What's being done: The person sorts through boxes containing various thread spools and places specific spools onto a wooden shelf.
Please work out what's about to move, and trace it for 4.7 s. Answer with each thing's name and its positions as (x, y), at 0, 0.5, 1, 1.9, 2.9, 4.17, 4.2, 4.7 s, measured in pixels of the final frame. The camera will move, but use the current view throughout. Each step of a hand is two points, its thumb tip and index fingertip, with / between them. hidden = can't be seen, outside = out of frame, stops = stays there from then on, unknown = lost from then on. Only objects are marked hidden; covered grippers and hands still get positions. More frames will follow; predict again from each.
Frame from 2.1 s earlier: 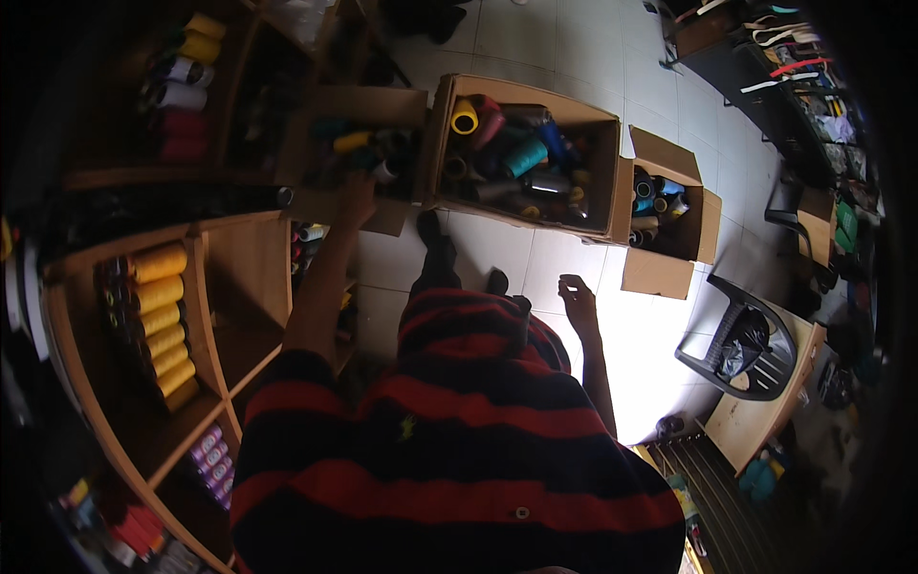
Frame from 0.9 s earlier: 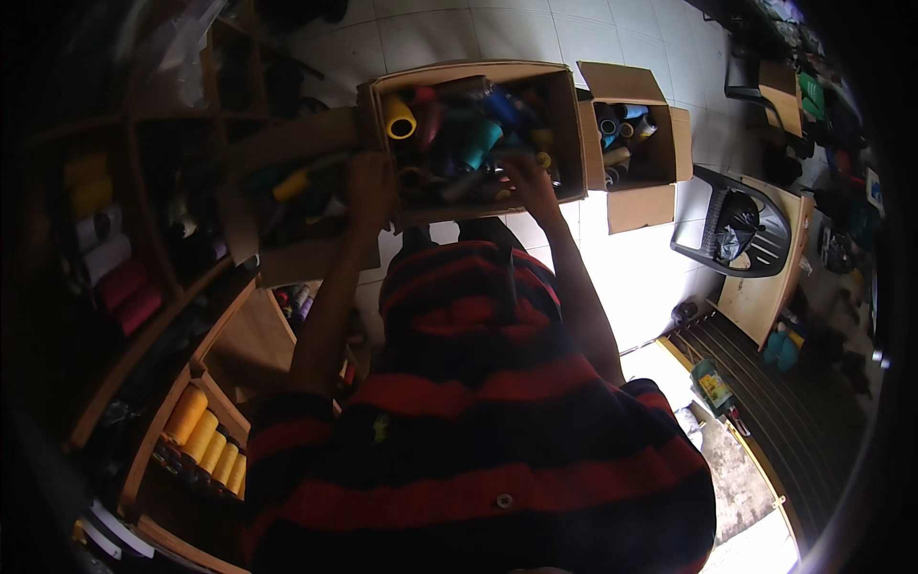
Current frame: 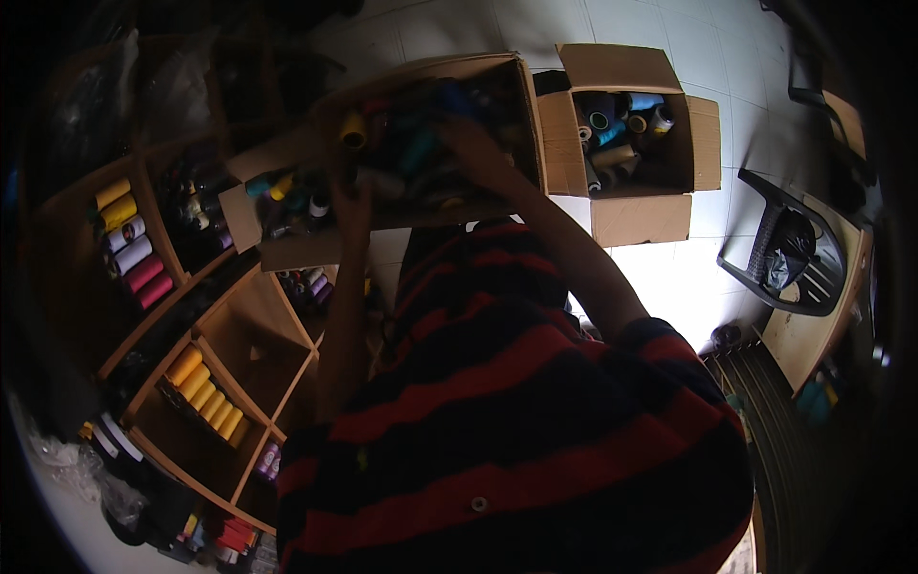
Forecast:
bright teal thread cone: (417, 149) (464, 107) (492, 123) (393, 175) (387, 205) (372, 441) (377, 449) (433, 510)
muted teal thread cone: hidden hidden hidden hidden hidden (362, 421) (365, 430) (416, 516)
muted teal thread cone: hidden hidden hidden hidden hidden (385, 366) (385, 375) (416, 480)
grey thread spool: (380, 182) (380, 196) (422, 172) (412, 189) (412, 189) (412, 189) (412, 189) hidden
left hand: (371, 177)/(346, 166) (376, 179)/(383, 179) (427, 184)/(409, 166) (391, 177)/(381, 170) (360, 192)/(381, 185) (354, 427)/(376, 393) (361, 436)/(381, 402) (424, 500)/(415, 484)
right hand: (449, 155)/(432, 126) (461, 117)/(473, 105) (492, 133)/(507, 108) (491, 142)/(472, 134) (433, 130)/(439, 116) (327, 368)/(341, 353) (328, 380)/(341, 364) (386, 497)/(383, 479)

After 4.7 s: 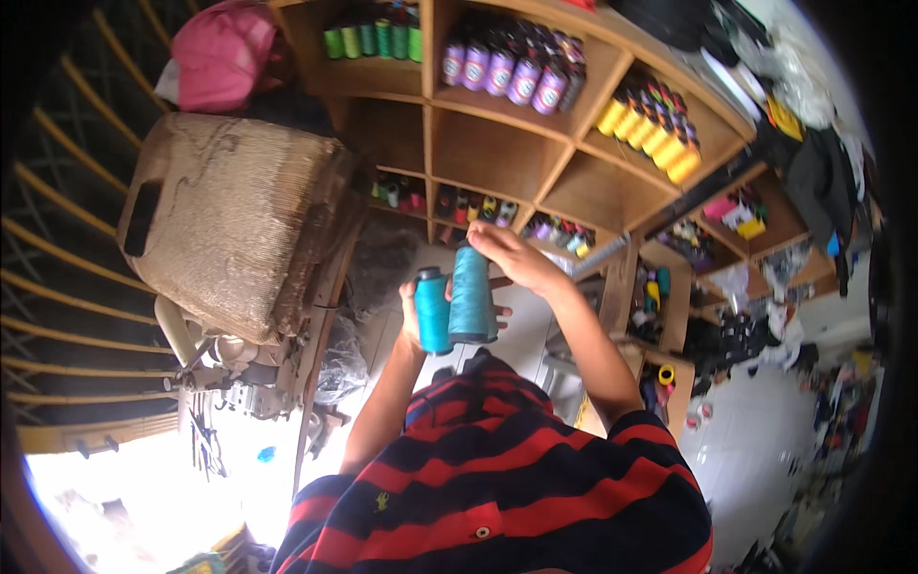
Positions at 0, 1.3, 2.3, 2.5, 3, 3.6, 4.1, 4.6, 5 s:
bright teal thread cone: (432, 310) (272, 71) (273, 81) (269, 83) (269, 84) (273, 82) stops
muted teal thread cone: (469, 293) (340, 47) (318, 50) stops
muted teal thread cone: (489, 309) (291, 58) (291, 64) stops
left hand: (409, 276)/(461, 290) (250, 49)/(283, 48) (247, 62)/(280, 59) (243, 66)/(275, 61) (245, 66)/(275, 61) (249, 63)/(278, 62) (254, 62)/(283, 61) stops
right hand: (474, 235)/(463, 230) (339, 52)/(346, 36) (329, 69)/(336, 58) (333, 67)/(338, 58) (321, 64)/(310, 43) (328, 61)/(318, 36) (349, 23)/(346, 12) (357, 19)/(355, 17) (354, 20)/(355, 14)

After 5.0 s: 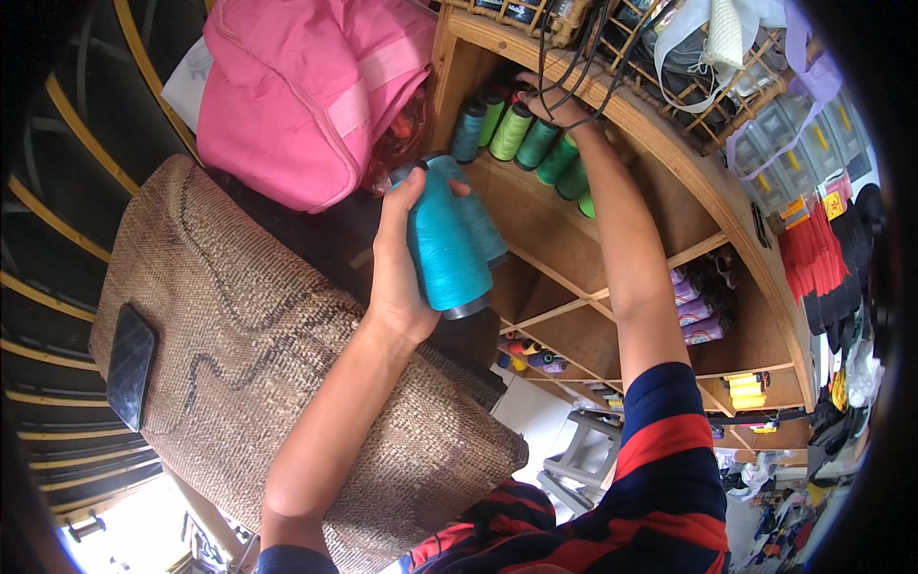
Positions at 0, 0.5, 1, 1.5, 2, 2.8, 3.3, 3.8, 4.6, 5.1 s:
bright teal thread cone: (445, 243) (453, 247) (531, 286) (535, 283) (529, 274) (576, 249) (537, 164) (540, 162) (652, 270) hidden
muted teal thread cone: (476, 215) (477, 213) (484, 212) (509, 161) (492, 139) (497, 143) (497, 143) (497, 143) (497, 143) hidden
left hand: (406, 172)/(462, 194) (407, 169)/(460, 191) (421, 173)/(458, 197) (422, 171)/(453, 191) (424, 173)/(457, 194) (421, 174)/(441, 172) (427, 181)/(450, 185) (445, 188)/(462, 194) (604, 350)/(587, 340) (676, 476)/(667, 476)
right hand: (519, 90)/(520, 77) (528, 134)/(512, 134) (484, 248)/(486, 207) (497, 181)/(522, 152) (477, 157)/(507, 142) (460, 246)/(477, 199) (505, 171)/(535, 156) (508, 176)/(539, 163) (622, 469)/(624, 463) (617, 562)/(618, 558)

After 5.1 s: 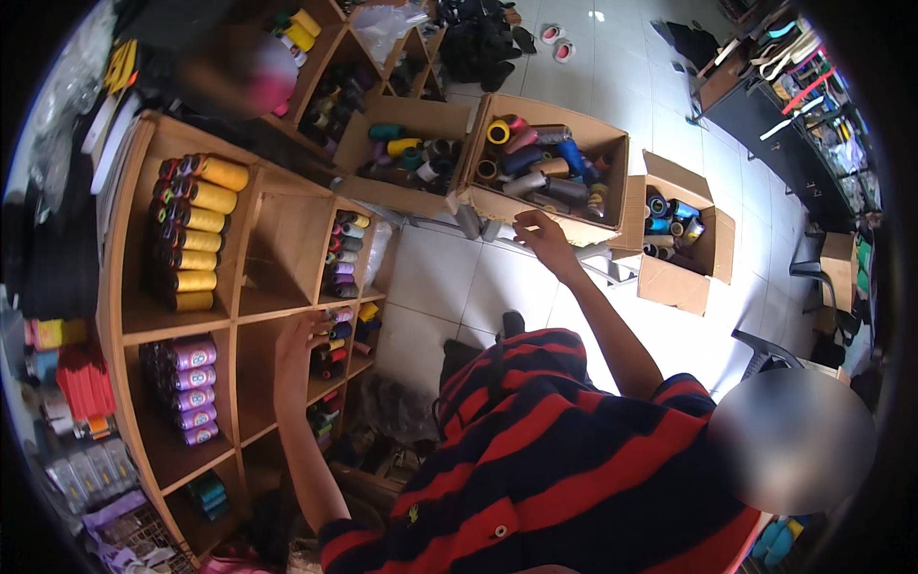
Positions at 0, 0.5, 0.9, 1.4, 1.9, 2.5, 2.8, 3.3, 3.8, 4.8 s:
turquoise thread cone: (410, 159) (407, 158) (405, 157) (403, 156) (379, 162) (378, 174) (378, 172) (366, 164) (376, 236) outside
teal thread cone: (384, 132) (384, 132) (384, 132) (384, 132) (394, 135) (397, 145) (387, 142) (382, 151) (383, 204) (295, 551)
bright blue thread cone: hidden hidden hidden hidden hidden (439, 176) (440, 163) (432, 143) (396, 183) (277, 485)
left hand: (304, 322)/(317, 317) (396, 164)/(400, 164) (420, 177)/(418, 156) (403, 156)/(394, 150) (402, 151)/(398, 143) (403, 163)/(399, 160) (396, 158)/(392, 158) (356, 149)/(372, 156) (336, 223)/(369, 221) (295, 570)/(304, 554)
right hand: (518, 230)/(517, 221) (542, 187)/(542, 180) (453, 170)/(454, 155) (434, 175)/(444, 149) (417, 181)/(422, 158) (438, 170)/(436, 182) (440, 171)/(444, 185) (461, 146)/(463, 147) (437, 180)/(417, 173) (288, 495)/(271, 473)

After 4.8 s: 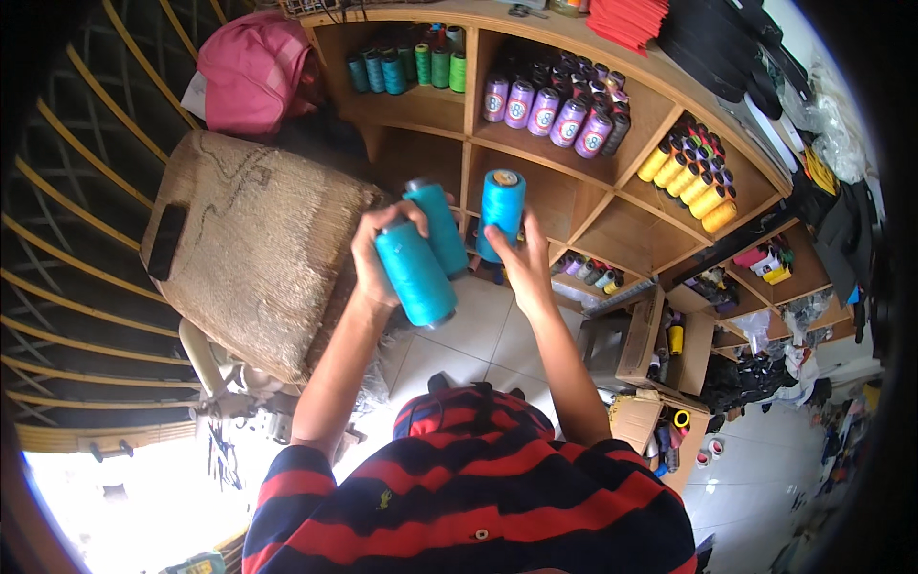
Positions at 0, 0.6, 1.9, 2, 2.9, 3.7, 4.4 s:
turquoise thread cone: (415, 273) (340, 121) (397, 95) (410, 94) (440, 79) stops
teal thread cone: (438, 227) (355, 93) (386, 75) (389, 82) (386, 82) (411, 93) (465, 85)
bright blue thread cone: (501, 215) (426, 89) (408, 60) stops
left hand: (384, 207)/(421, 234) (316, 80)/(340, 90) (393, 65)/(405, 75) (392, 65)/(407, 65) (398, 81)/(386, 55) (419, 99)/(409, 66) (418, 92)/(410, 63)
right hand: (489, 227)/(504, 205) (415, 97)/(433, 85) (385, 111)/(409, 95) (401, 110)/(422, 95) (433, 92)/(455, 80) (410, 119)/(427, 96) (456, 100)/(476, 89)

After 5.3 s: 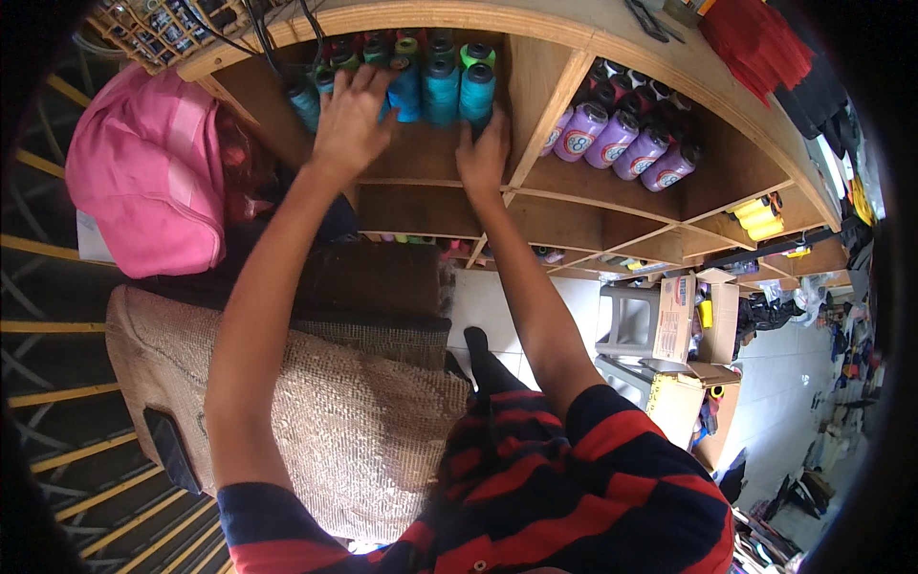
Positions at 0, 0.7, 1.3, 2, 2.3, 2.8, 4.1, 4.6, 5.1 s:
left hand: (393, 108)/(392, 76) (393, 82)/(390, 57) (372, 92)/(376, 58) (698, 412)/(697, 398) (709, 422)/(702, 418) (703, 402)/(699, 402) (678, 295)/(685, 281) (679, 297)/(686, 283) (690, 297)/(694, 285)
right hand: (462, 123)/(491, 103) (457, 131)/(493, 107) (565, 296)/(582, 271) (680, 437)/(683, 428) (684, 456)/(685, 450) (685, 454)/(686, 451) (687, 410)/(693, 402) stops

